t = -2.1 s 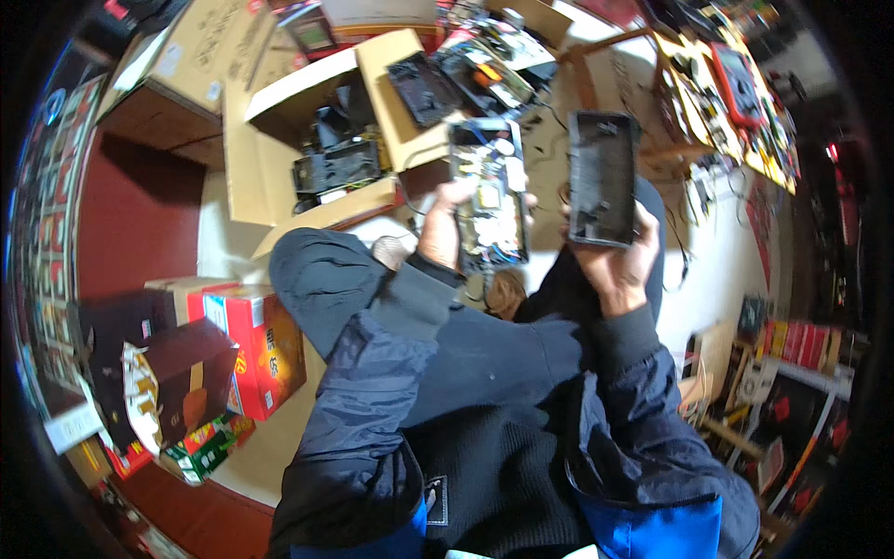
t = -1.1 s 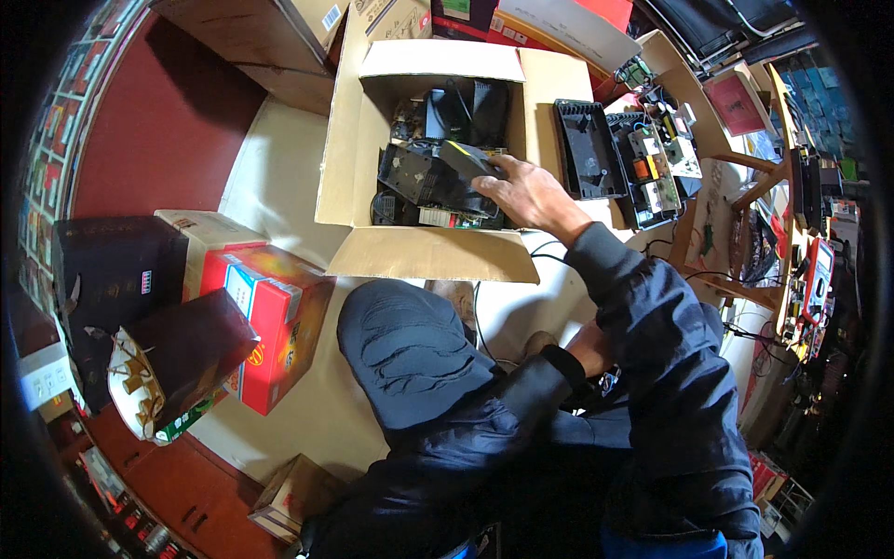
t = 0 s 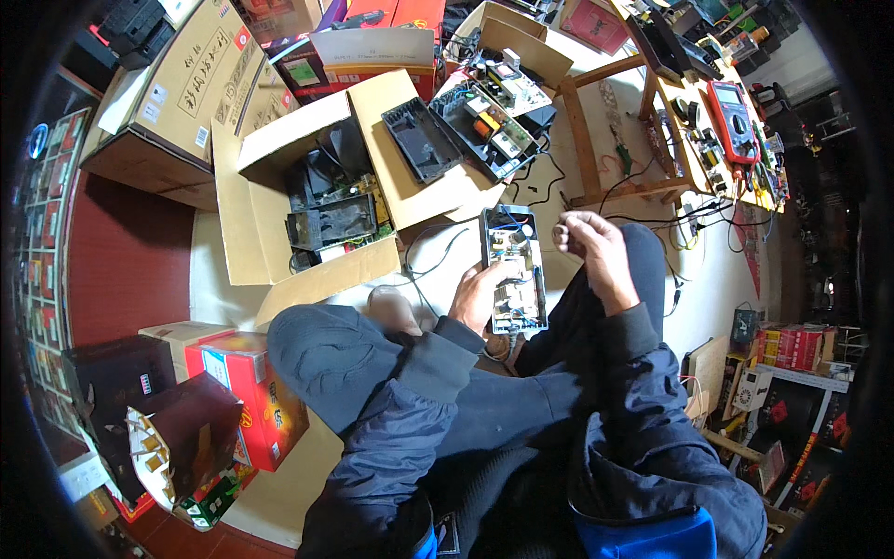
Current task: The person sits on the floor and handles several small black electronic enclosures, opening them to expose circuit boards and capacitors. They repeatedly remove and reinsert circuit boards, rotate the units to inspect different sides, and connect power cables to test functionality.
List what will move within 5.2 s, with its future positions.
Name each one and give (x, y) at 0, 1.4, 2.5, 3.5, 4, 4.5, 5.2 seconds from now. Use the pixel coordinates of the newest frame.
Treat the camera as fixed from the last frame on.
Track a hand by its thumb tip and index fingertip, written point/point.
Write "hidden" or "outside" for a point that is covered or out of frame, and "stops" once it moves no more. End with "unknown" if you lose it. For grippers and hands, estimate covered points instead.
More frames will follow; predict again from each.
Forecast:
open black charger with exposed circuit board and cable: (513, 268) (456, 244) (486, 265) (450, 244) (470, 243) (483, 249) (480, 257)
black plastic charger lid with faceted top: (420, 138) (435, 119) (572, 235) (543, 240) (592, 209) (543, 233) (515, 251)
left hand: (510, 262)/(522, 259) (446, 242)/(457, 229) (479, 272)/(504, 246) (401, 247)/(448, 216) (462, 245)/(482, 212) (456, 226)/(485, 215) (465, 227)/(499, 206)
right hand: (572, 218)/(562, 219) (477, 136)/(470, 137) (622, 201)/(584, 185) (558, 296)/(585, 223) (596, 265)/(590, 219) (547, 295)/(561, 232) (514, 312)/(541, 243)

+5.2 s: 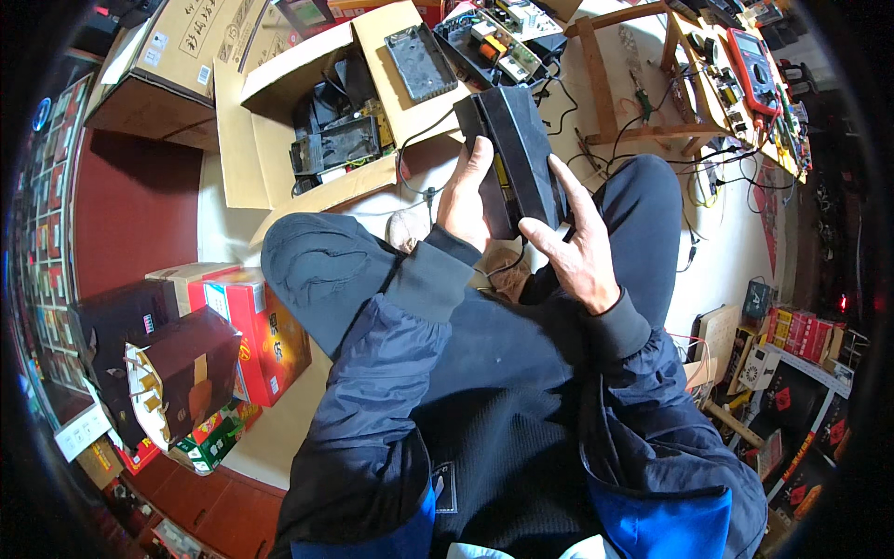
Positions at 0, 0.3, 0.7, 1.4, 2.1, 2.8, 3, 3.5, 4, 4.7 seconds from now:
black plastic charger lid with faceted top: (525, 158) (517, 155) (521, 152) (543, 145) (560, 144) (548, 146) (560, 142) stops
left hand: (473, 137)/(510, 121) (451, 133)/(500, 129) (450, 131)/(504, 125) (444, 128)/(498, 131) (429, 128)/(496, 121) (441, 131)/(497, 130) (430, 129)/(503, 127) stops
right hand: (524, 229)/(554, 161) (528, 224)/(547, 163) (535, 214)/(547, 164) (577, 191)/(553, 161) (617, 184)/(561, 163) (590, 199)/(562, 162) (612, 186)/(557, 164) (624, 184)/(565, 159) (621, 181)/(560, 160) (616, 184)/(559, 162)

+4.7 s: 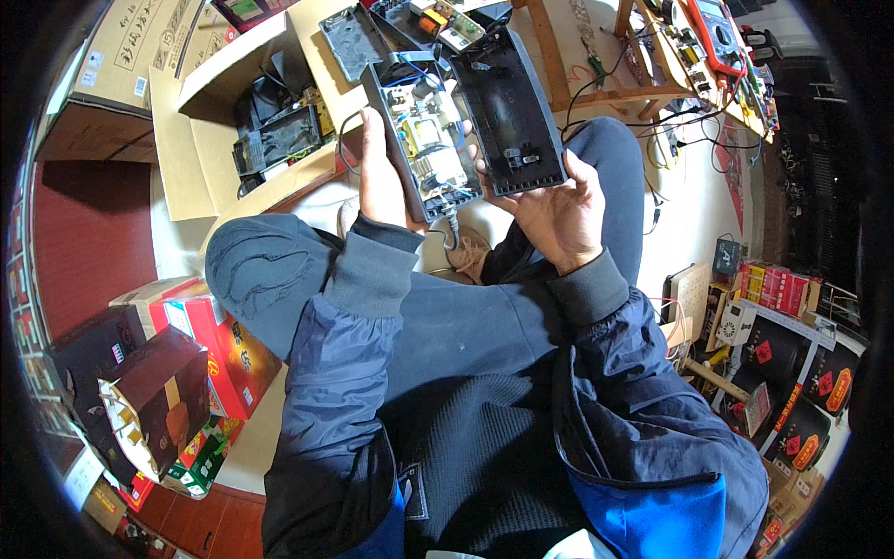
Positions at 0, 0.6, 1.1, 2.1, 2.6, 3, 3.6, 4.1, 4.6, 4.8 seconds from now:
open black charger with exposed circuit board and cable: (422, 137) (428, 139) (435, 138) (431, 141) (431, 140) (431, 141) (422, 143) (421, 144) (405, 147) (415, 140)
black plastic charger lid with faceted top: (508, 112) (492, 115) (476, 117) (464, 123) (464, 123) (463, 123) (468, 117) (459, 126) stops
left hand: (363, 112)/(434, 92) (380, 108)/(432, 102) (401, 109)/(434, 94) (405, 113)/(439, 103) (405, 110)/(435, 95) (399, 109)/(439, 102) (391, 109)/(434, 98) (389, 113)/(433, 102) (378, 117)/(423, 111) (396, 109)/(440, 106)
right hand: (572, 150)/(508, 131) (527, 170)/(506, 128) (497, 183)/(503, 129) (484, 197)/(494, 136) (485, 196)/(493, 137) (482, 197)/(494, 136) (489, 190)/(503, 135) (480, 202)/(492, 148) (472, 207)/(488, 149) (480, 199)/(497, 143)

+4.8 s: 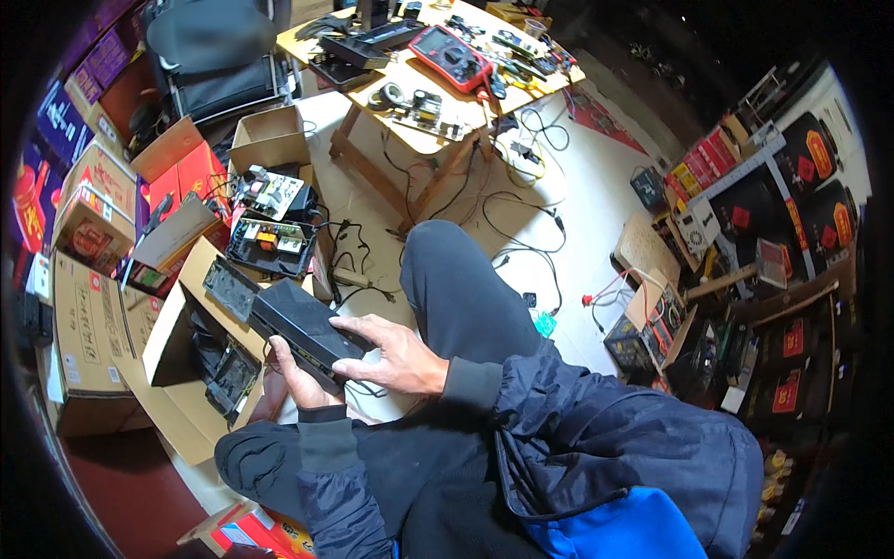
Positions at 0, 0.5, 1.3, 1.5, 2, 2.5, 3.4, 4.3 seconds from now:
open black charger with exposed circuit board and cable: (296, 348) (278, 318) (242, 386) (246, 397) (239, 410) (344, 317) (418, 311) (452, 299)
black plastic charger lid with faceted top: (310, 327) (314, 304) (376, 257) (294, 277) (228, 285) stops
left hand: (268, 339)/(299, 311) (272, 323)/(298, 299) (204, 407)/(231, 345) (245, 426)/(235, 364) (238, 423)/(232, 374) (343, 318)/(352, 298) (426, 326)/(433, 303) (453, 309)/(457, 280)
right hand: (342, 370)/(337, 320) (345, 369)/(351, 299) (417, 257)/(393, 268) (327, 256)/(307, 282) (280, 328)/(289, 337) (383, 297)/(376, 309) (478, 356)/(469, 366) (461, 327)/(446, 332)

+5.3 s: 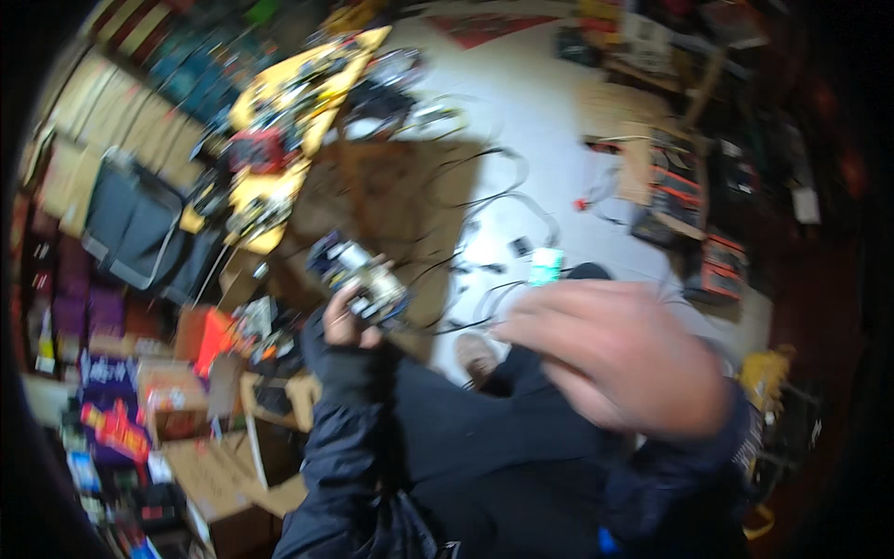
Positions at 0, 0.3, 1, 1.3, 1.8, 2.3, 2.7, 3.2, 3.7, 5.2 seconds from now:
open black charger with exposed circuit board and cable: (358, 278) (362, 271) (342, 266) (360, 238) (367, 251) (372, 266) (399, 221) (382, 243) (392, 232) (379, 240)
left hand: (352, 285)/(376, 259) (358, 280)/(378, 253) (340, 270)/(360, 248) (359, 239)/(366, 230) (360, 243)/(373, 232) (364, 248)/(373, 234) (404, 238)/(403, 226) (382, 242)/(387, 232) (394, 235)/(393, 227) (372, 236)/(380, 223)
right hand: (557, 350)/(526, 327) (540, 320)/(483, 287) (309, 449)/(260, 414) (287, 329)/(263, 310) (262, 244)/(254, 235) (237, 253)/(234, 249) (276, 290)/(272, 282) (284, 303)/(284, 295) (285, 302)/(285, 294) (234, 205)/(228, 184)

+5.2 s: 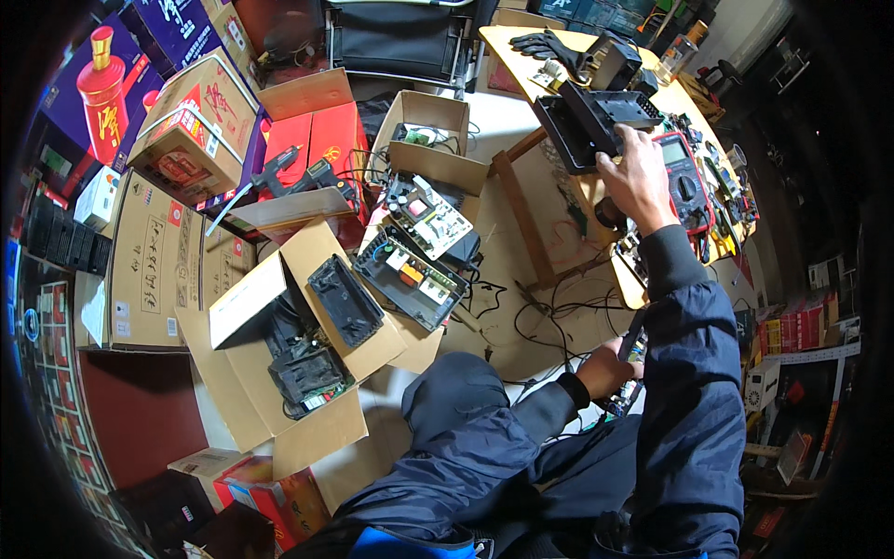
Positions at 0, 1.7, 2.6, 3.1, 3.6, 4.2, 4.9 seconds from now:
open black charger with exposed circuit board and cable: (629, 366) (599, 372) (548, 409) (561, 404) (570, 397) stops
long black plastic enclosure shell: (591, 119) (634, 166) hidden hidden hidden hidden hidden
left hand: (638, 369)/(638, 351) (600, 377)/(608, 369) (549, 422)/(556, 405) (557, 417)/(557, 396) stops
right hand: (603, 155)/(621, 129) (621, 407)/(620, 390) (568, 438)/(556, 424) (570, 439)/(563, 418) (578, 436)/(574, 413) (574, 439)/(573, 412) (573, 442)/(575, 413)

